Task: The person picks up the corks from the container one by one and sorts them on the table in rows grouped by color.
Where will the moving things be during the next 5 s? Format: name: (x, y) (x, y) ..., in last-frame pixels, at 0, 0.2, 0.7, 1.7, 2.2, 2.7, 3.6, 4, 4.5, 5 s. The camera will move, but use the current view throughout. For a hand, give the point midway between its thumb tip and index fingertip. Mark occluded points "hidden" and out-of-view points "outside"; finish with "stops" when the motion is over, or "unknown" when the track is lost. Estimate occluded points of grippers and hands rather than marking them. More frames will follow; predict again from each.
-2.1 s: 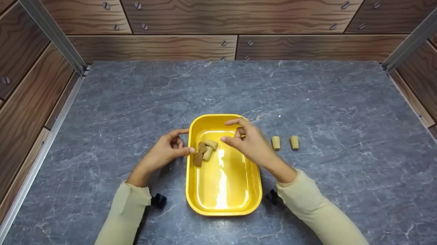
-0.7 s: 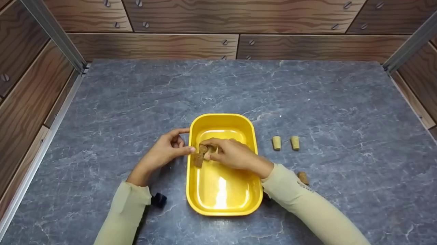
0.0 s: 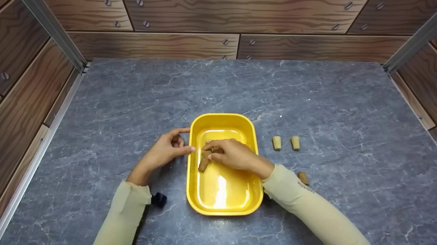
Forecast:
dark brown cork: (207, 152) (208, 152) (208, 151) (250, 141) (296, 144) (322, 166) (320, 178) stops
right hand: (213, 156) (214, 154) (215, 154) (255, 146) (298, 148) (325, 168) (321, 181) (321, 180) (322, 174) (302, 157)

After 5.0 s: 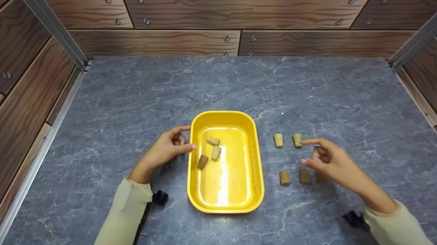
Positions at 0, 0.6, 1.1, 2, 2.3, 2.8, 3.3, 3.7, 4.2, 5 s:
light tan cork: (216, 154) (216, 154) (216, 154) (216, 154) (215, 154) (213, 156) (212, 155) (218, 146) (242, 138) (315, 123)
right hand: (304, 155) (254, 148) (231, 145) (224, 152) (222, 155) (219, 158) (218, 158) (224, 151) (248, 143) (318, 128)

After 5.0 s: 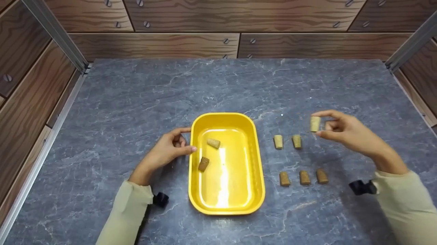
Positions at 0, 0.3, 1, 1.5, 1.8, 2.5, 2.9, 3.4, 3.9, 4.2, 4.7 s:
light tan cork: (315, 124) (330, 130) (324, 140) (315, 142) (313, 141) (319, 142) stops
right hand: (317, 129) (332, 135) (326, 144) (318, 145) (316, 145) (316, 139) (295, 140) (265, 142) (225, 153) (212, 158) (212, 163)

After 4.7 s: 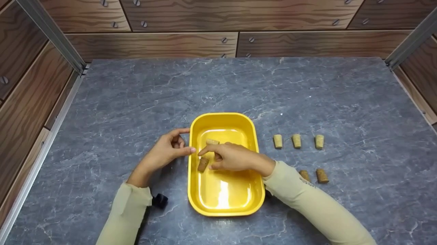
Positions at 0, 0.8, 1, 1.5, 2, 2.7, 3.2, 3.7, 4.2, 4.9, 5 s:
dark brown cork: (203, 165) (206, 168) (207, 170) (207, 173) (218, 164) (277, 153) (324, 160) (341, 170) (343, 175) stops
right hand: (212, 163) (218, 170) (217, 173) (214, 174) (225, 167) (282, 157) (327, 163) (343, 173) (344, 176) (345, 175) (346, 172)

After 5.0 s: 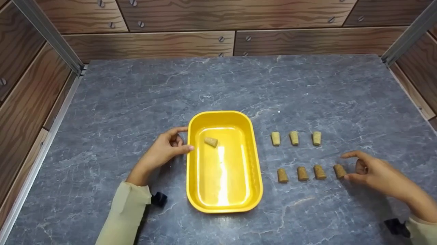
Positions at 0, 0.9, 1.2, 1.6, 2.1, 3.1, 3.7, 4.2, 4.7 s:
light tan cork: (211, 142) (211, 142) (211, 142) (211, 142) (211, 142) (211, 154) (211, 154) (213, 148) (264, 126)
right hand: (344, 168) (272, 133) (243, 134) (219, 140) (217, 145) (219, 154) (217, 159) (220, 153) (268, 132)

